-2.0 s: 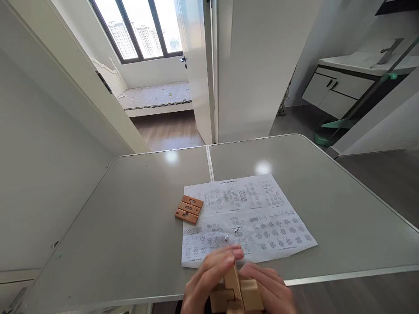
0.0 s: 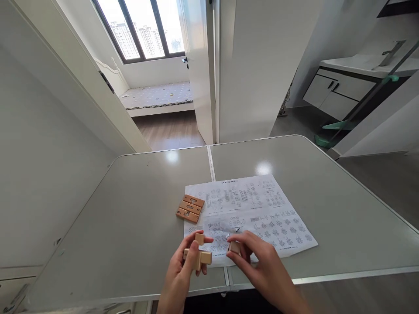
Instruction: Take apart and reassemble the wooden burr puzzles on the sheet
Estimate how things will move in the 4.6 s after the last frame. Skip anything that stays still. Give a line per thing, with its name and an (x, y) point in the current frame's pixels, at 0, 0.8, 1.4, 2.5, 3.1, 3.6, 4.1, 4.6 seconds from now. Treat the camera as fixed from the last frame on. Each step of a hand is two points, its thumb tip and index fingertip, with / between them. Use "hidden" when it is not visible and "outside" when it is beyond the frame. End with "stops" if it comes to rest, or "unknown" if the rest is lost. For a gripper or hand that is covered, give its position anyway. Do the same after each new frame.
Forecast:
light wooden notched bar: (234, 249) (195, 233) stops
light wooden notched bar: (198, 247) (188, 246) (194, 248) (201, 251) (202, 256) (197, 258) (194, 265) (198, 270)
left hand: (198, 241)/(205, 234) (188, 243)/(193, 234) (195, 247)/(199, 233) (202, 256)/(205, 241) (201, 260)/(207, 250) (195, 258)/(199, 247) (191, 265)/(198, 241) (193, 272)/(210, 258)
right hand: (228, 251)/(226, 247) (203, 237)/(200, 233) (199, 259)/(211, 276) (208, 247)/(211, 279) (208, 248)/(213, 274) (204, 251)/(209, 275) (205, 263)/(218, 277) (208, 268)/(217, 285)

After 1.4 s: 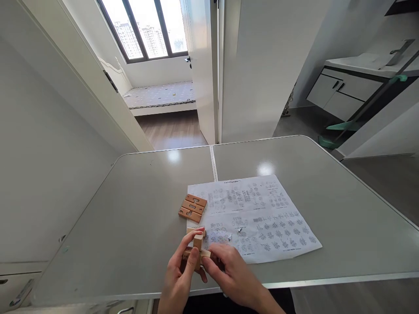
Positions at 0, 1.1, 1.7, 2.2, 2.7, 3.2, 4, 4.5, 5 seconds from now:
light wooden notched bar: (198, 256) (198, 254) (200, 257) (196, 256) (202, 255) (204, 259) (207, 257) (205, 259) (209, 245)
light wooden notched bar: (197, 247) (204, 251) (205, 256) (200, 257) (197, 264) (201, 269) (211, 268) (202, 270) (201, 267)
left hand: (198, 246)/(201, 232) (204, 255)/(208, 240) (204, 259)/(210, 250) (198, 257)/(202, 246) (194, 264)/(200, 240) (196, 271)/(212, 257) (208, 278)/(197, 249) (198, 274)/(208, 256) (210, 279)/(200, 251)
right hand: (202, 258)/(213, 275) (210, 247)/(213, 278) (211, 248)/(216, 273) (207, 250)/(212, 274) (208, 262)/(220, 276) (210, 267)/(219, 284) (218, 247)/(226, 274) (213, 259)/(218, 286) (220, 244)/(224, 270)

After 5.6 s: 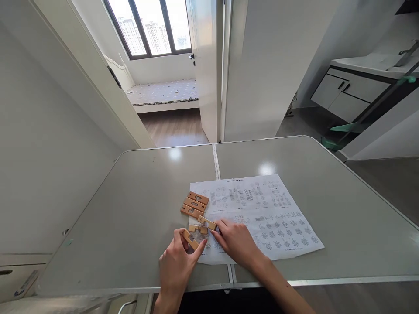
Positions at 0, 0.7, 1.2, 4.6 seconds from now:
left hand: (202, 238)/(187, 237) (201, 235)/(187, 229) (194, 251)/(177, 236) unknown
right hand: (215, 231)/(215, 231) (211, 235)/(208, 230) (213, 235)/(208, 226) (241, 244)/(240, 245)

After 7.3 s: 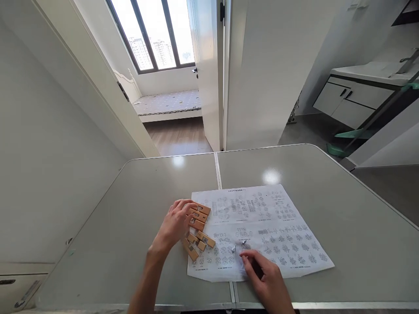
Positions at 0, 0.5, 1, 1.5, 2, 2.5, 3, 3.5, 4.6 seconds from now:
brown slat with cross-shaped slot: (202, 208) (202, 208) (199, 203) (198, 201) (198, 202) (197, 202) (197, 202) (199, 204) (193, 209)
brown slat with C-shaped notch: (196, 224) (195, 223) (196, 218) (200, 216) (200, 217) (199, 217) stops
left hand: (190, 214)/(198, 208) (188, 225)/(198, 206) (193, 222)/(196, 202) (197, 220)/(193, 203) (198, 220)/(192, 203) (198, 220)/(191, 202) (197, 220)/(191, 202) (197, 222)/(196, 208) (183, 209)/(185, 211)

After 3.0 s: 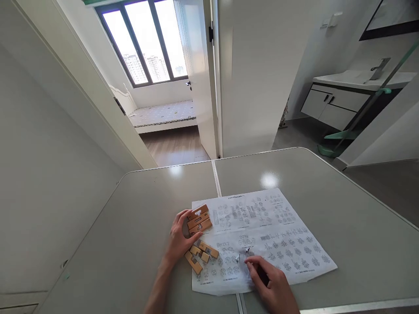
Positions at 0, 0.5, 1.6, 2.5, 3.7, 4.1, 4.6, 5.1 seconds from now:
brown slat with cross-shaped slot: (198, 212) (200, 213) (194, 219) (189, 217) (192, 217) (196, 217) (199, 222) (203, 222)
left hand: (199, 231)/(192, 212) (199, 232)/(197, 218) (185, 220)/(187, 221) (182, 221)/(181, 223) (186, 221)/(185, 220) (190, 223)/(190, 219) (196, 227)/(201, 222) (193, 231)/(195, 228)
right hand: (247, 265)/(245, 268) (248, 266)/(246, 269) (249, 268)/(247, 270) (214, 233)/(209, 233) (211, 235)/(207, 230) (212, 233)/(206, 218) (208, 239)/(201, 225) (210, 236)/(206, 225)

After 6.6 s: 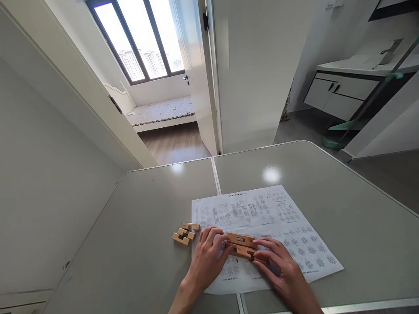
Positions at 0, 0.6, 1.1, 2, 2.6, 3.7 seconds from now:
brown slat with cross-shaped slot: (237, 244) (240, 236) (242, 237) (223, 220) (222, 219) (228, 219)
brown slat with straight slot: (240, 239) (255, 245) (268, 242) (272, 245) stops
brown slat with C-shaped notch: (243, 253) (242, 255) (242, 255) (235, 252) (232, 233) (235, 229)
left hand: (227, 245)/(230, 240) (240, 239)/(234, 237) (240, 237)/(232, 243) (221, 223)/(224, 226) (219, 223)/(222, 222) (225, 233)/(228, 215)
right hand: (257, 259)/(255, 259) (262, 253)/(265, 254) (269, 248)/(269, 247) (244, 255)/(240, 256) (235, 236)/(236, 242) (239, 234)/(238, 236)

